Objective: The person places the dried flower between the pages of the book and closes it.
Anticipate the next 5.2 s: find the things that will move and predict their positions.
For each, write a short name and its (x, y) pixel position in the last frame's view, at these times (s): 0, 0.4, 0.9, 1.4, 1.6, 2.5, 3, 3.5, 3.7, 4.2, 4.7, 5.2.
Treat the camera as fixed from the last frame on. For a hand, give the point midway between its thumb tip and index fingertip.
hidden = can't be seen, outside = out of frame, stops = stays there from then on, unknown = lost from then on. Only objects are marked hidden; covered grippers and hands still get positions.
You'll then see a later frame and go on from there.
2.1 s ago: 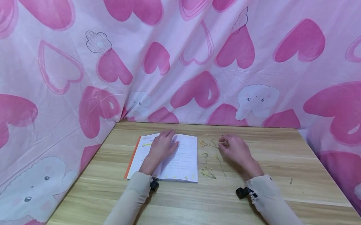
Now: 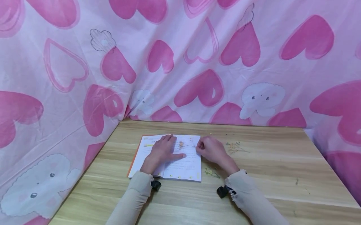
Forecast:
left hand: (181, 148) (181, 149) (181, 149) (186, 150) (195, 165) (202, 165) (202, 166) (201, 164) (200, 163) (192, 152) (183, 141) (175, 135)
right hand: (198, 151) (194, 153) (196, 146) (198, 144) (198, 144) (198, 144) (198, 144) (200, 140) (202, 139) (197, 144) stops

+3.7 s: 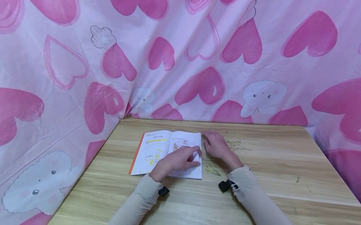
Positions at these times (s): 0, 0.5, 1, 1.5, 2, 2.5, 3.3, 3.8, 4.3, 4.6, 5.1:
left hand: (201, 161) (193, 150) (184, 139) (176, 133) (164, 129) (155, 128) (143, 138) (145, 143) (161, 139) (177, 146) (178, 148)
right hand: (203, 137) (198, 142) (198, 142) (198, 142) (198, 142) (198, 142) (197, 142) (197, 142) (197, 142) (197, 142) (203, 139)

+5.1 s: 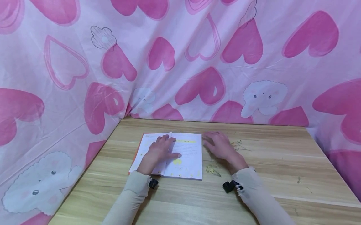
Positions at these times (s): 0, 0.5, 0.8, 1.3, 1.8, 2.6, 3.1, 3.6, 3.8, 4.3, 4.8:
branched yellow-orange dried flower sprig: (239, 145) (239, 145) (239, 145) (239, 145) (236, 145) (218, 144) (200, 143) (187, 145) (184, 146) stops
right hand: (204, 139) (224, 139) (236, 143) (247, 149) (249, 151) (232, 146) (213, 146) (199, 148) (196, 149) (194, 148) (198, 143)

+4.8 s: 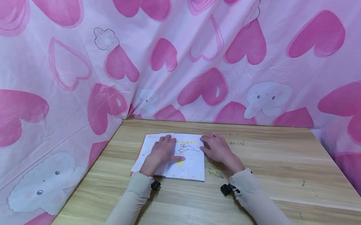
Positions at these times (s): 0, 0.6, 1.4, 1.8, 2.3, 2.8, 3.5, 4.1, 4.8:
left hand: (180, 151) (201, 169) (202, 160) (194, 152) (191, 143) (181, 136) (165, 130) (150, 132) (147, 144)

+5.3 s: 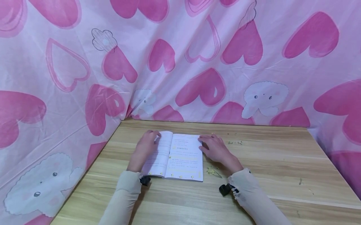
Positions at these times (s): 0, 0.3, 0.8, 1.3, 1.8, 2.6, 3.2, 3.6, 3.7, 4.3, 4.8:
small short-stemmed dried flower: hidden hidden (210, 154) (210, 154) (213, 150) (211, 152) (211, 151) (206, 148) (202, 148) (189, 149) (185, 149)
left hand: (158, 140) (175, 147) stops
right hand: (199, 144) (199, 144) (209, 138) (213, 152) (216, 156) (218, 155) (219, 154) (214, 152) (210, 153) (195, 153) (192, 151)

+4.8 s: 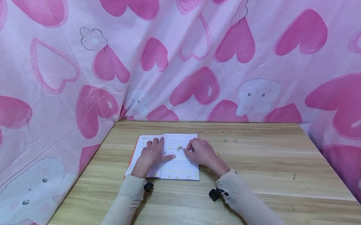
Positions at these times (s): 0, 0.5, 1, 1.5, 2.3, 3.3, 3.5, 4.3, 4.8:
left hand: (169, 148) (168, 148) (171, 152) (194, 169) (195, 163) (166, 143) (160, 139) (142, 145) (147, 146)
right hand: (188, 151) (193, 144) (193, 144) (193, 144) (197, 138) (194, 143) stops

